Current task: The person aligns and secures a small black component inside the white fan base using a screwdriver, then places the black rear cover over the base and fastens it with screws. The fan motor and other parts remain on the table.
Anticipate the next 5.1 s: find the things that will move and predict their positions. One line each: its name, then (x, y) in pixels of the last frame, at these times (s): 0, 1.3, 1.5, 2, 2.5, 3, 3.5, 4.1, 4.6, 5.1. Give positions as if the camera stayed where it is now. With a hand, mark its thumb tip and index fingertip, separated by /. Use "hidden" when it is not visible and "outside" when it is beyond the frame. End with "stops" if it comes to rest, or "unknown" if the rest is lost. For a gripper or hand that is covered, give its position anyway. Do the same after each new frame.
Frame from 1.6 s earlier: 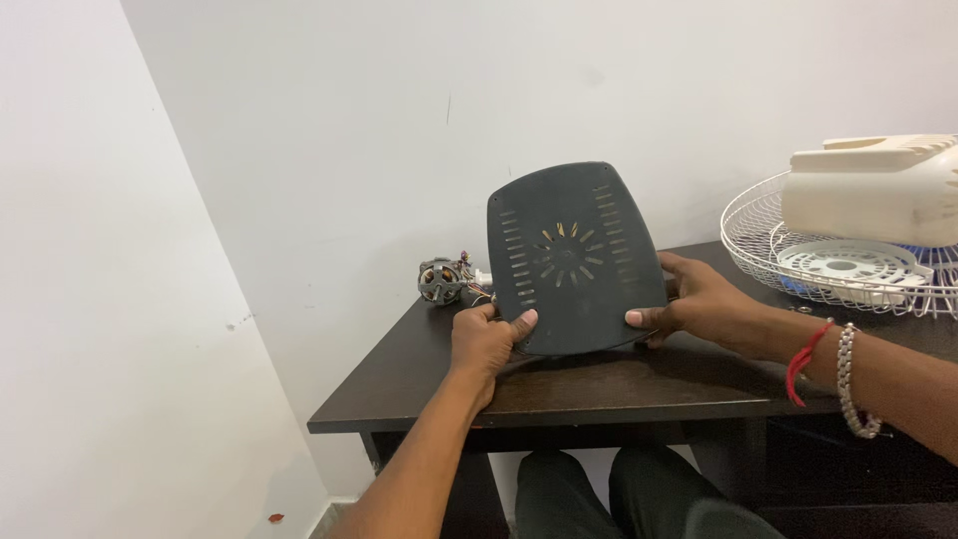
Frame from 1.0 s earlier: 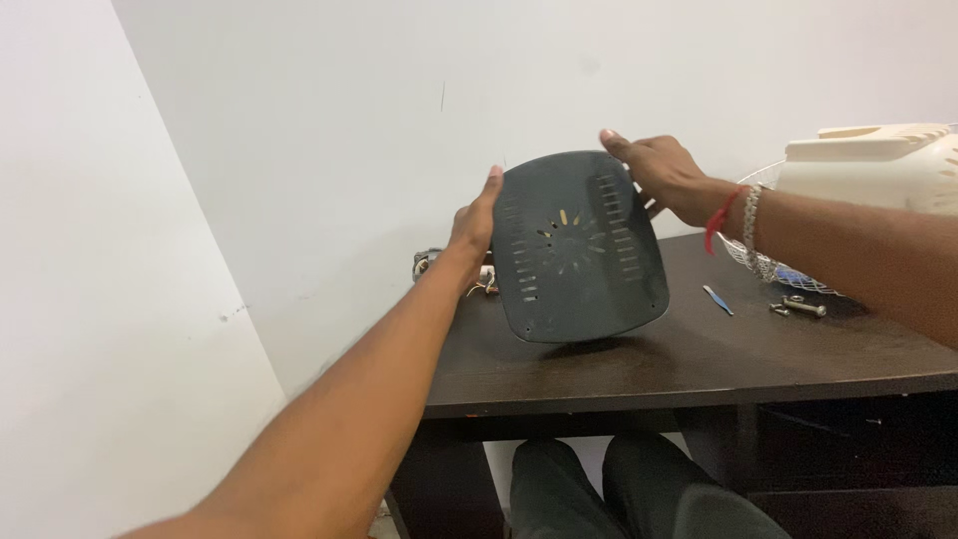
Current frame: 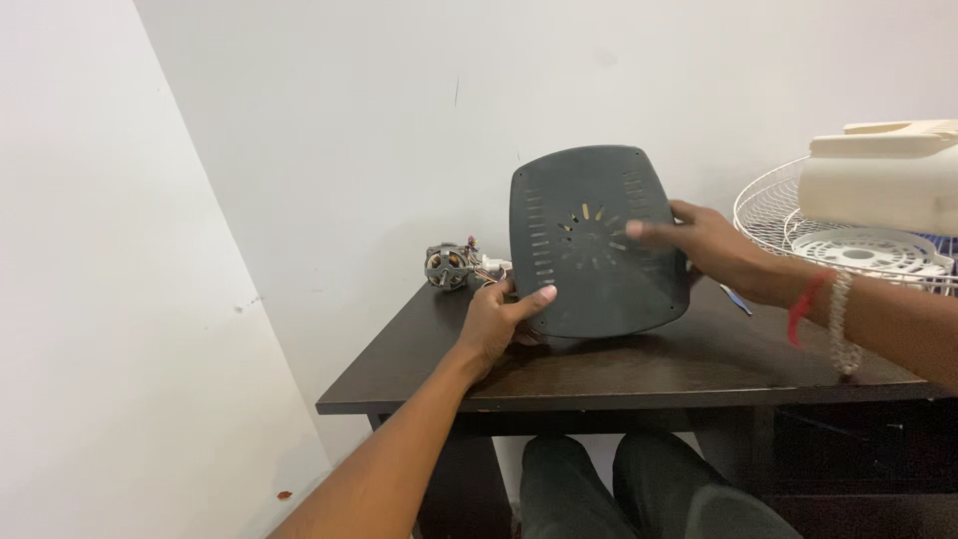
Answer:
left hand: (544, 293)/(538, 298) (517, 273)/(528, 312) (516, 274)/(527, 314) (517, 273)/(528, 312) (535, 290)/(536, 310) stops
right hand: (632, 230)/(644, 220) (810, 330)/(784, 281) (798, 331)/(778, 290) (791, 321)/(773, 266) (689, 299)/(691, 260) (677, 312)/(703, 237) (669, 310)/(705, 244) (683, 299)/(701, 266) (758, 263)/(748, 251) (741, 294)/(743, 290)

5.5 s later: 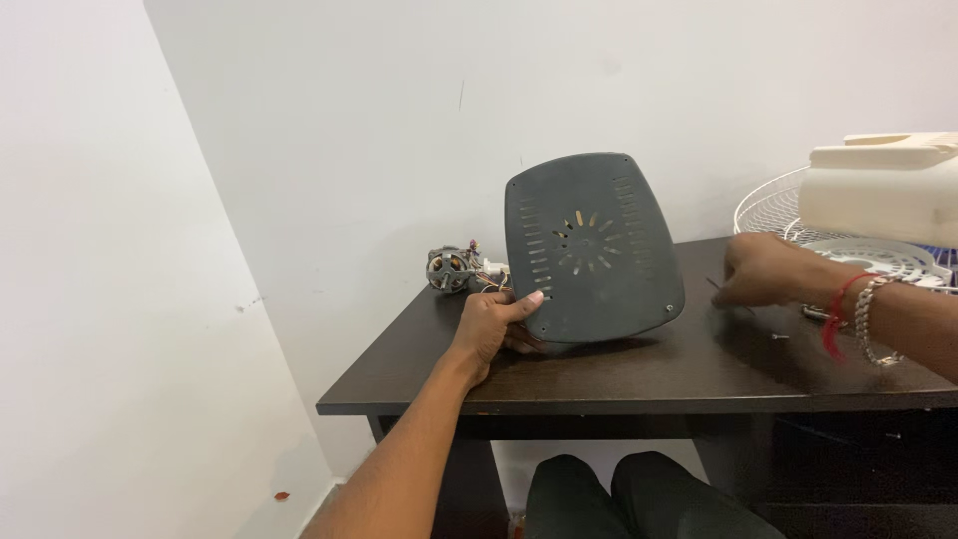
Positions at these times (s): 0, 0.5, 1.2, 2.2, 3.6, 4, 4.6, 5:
small blue screwdriver: (718, 287) (697, 256) (696, 313) (693, 310) (690, 294) (695, 290) (689, 300) (681, 297)
right hand: (722, 303)/(741, 299) (700, 288)/(693, 258) (693, 330)/(684, 310) (688, 322)/(678, 306) (703, 292)/(701, 294) (702, 307)/(698, 294) (700, 289)/(697, 301) (694, 310)/(678, 300)

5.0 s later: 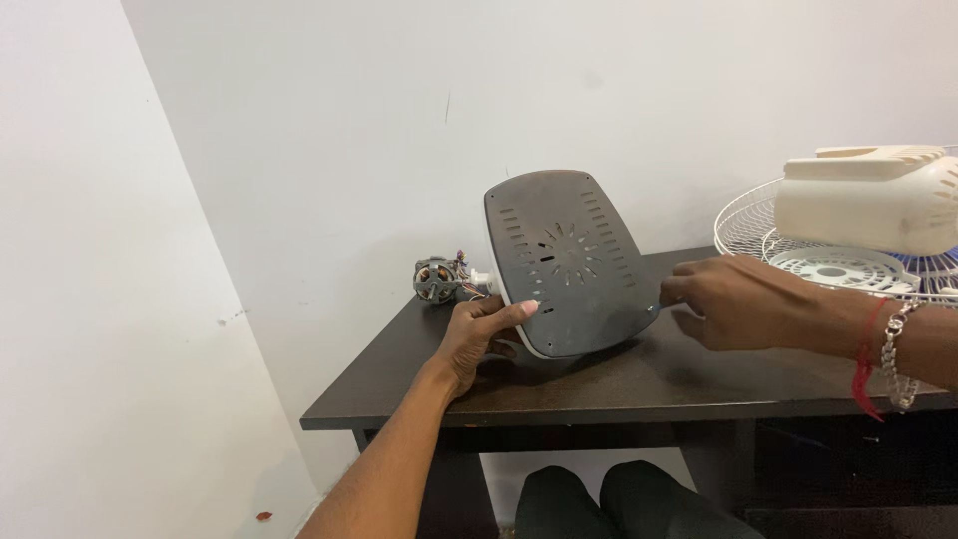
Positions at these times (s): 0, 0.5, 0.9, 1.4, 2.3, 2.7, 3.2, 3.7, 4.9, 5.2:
right hand: (677, 317)/(661, 308) (667, 302)/(676, 311) (679, 314)/(674, 299) (663, 312)/(675, 313) (667, 297)/(676, 313) (666, 315)/(681, 311) (665, 315)/(664, 310) (656, 311)/(675, 322) (667, 305)/(670, 306) (661, 303)/(670, 310)

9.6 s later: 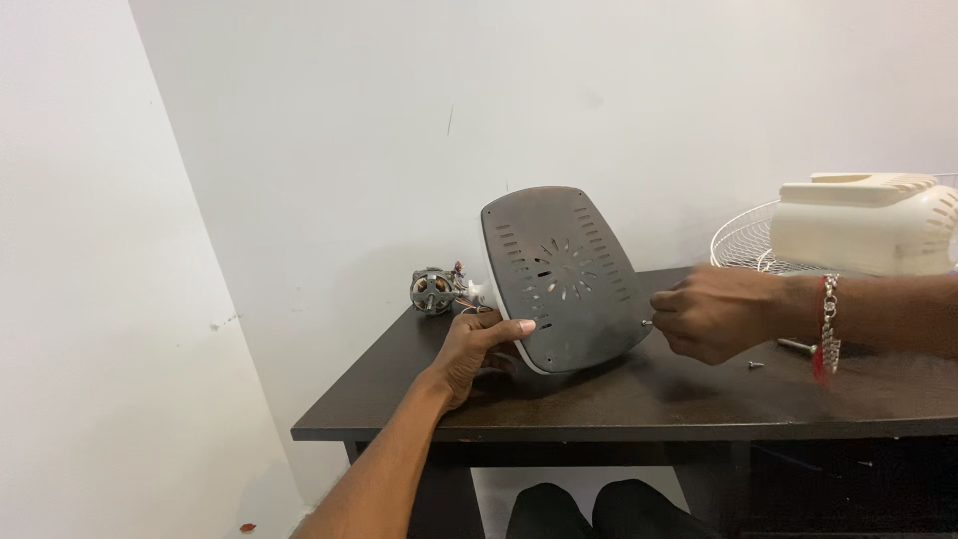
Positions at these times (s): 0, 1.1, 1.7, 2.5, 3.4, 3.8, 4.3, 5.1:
small blue screwdriver: (654, 322) (654, 317) (650, 318) (650, 323) (653, 320) (652, 320) (680, 285) (689, 342)
right hand: (659, 327)/(678, 330) (656, 320)/(674, 324) (658, 320)/(664, 329) (653, 313)/(654, 330) (657, 310)/(658, 326) (660, 311)/(655, 320) (683, 291)/(694, 300) (745, 290)/(727, 292)

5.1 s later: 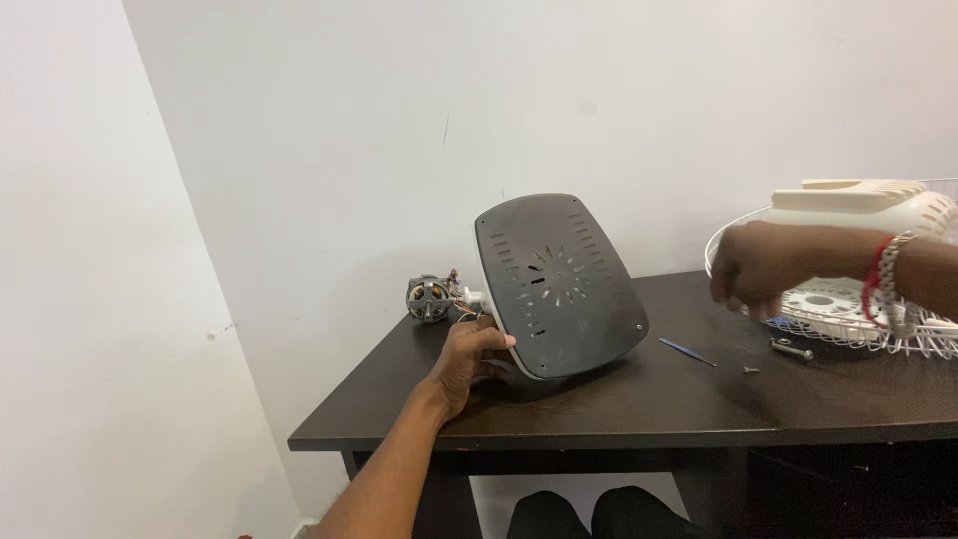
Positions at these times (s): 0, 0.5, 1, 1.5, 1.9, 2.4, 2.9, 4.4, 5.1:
fan base with black vented cover: (558, 284) (559, 286) (559, 285) (559, 286) (570, 281) (577, 286) (577, 287) stops
small blue screwdriver: (687, 352) (687, 352) (687, 352) (687, 352) (687, 352) (687, 352) (687, 352) (691, 356) (695, 304)
small silver screw: (750, 370) (750, 370) (582, 327) (495, 231) (496, 216) (503, 217) (499, 218) (502, 226) (502, 226)
left hand: (507, 339)/(518, 339) (508, 340)/(517, 340) (514, 324)/(521, 338) (514, 292)/(454, 255) (514, 235)/(507, 207) (519, 251)/(497, 214) (517, 250)/(500, 208) (525, 262)/(509, 232) (525, 262)/(516, 238)
right hand: (741, 295)/(723, 298) (744, 366)/(759, 370) (590, 323)/(586, 327) (497, 235)/(495, 233) (496, 222)/(498, 212) (508, 218)/(509, 222) (504, 217)/(506, 220) (695, 349)/(711, 346) (703, 307)/(719, 312)

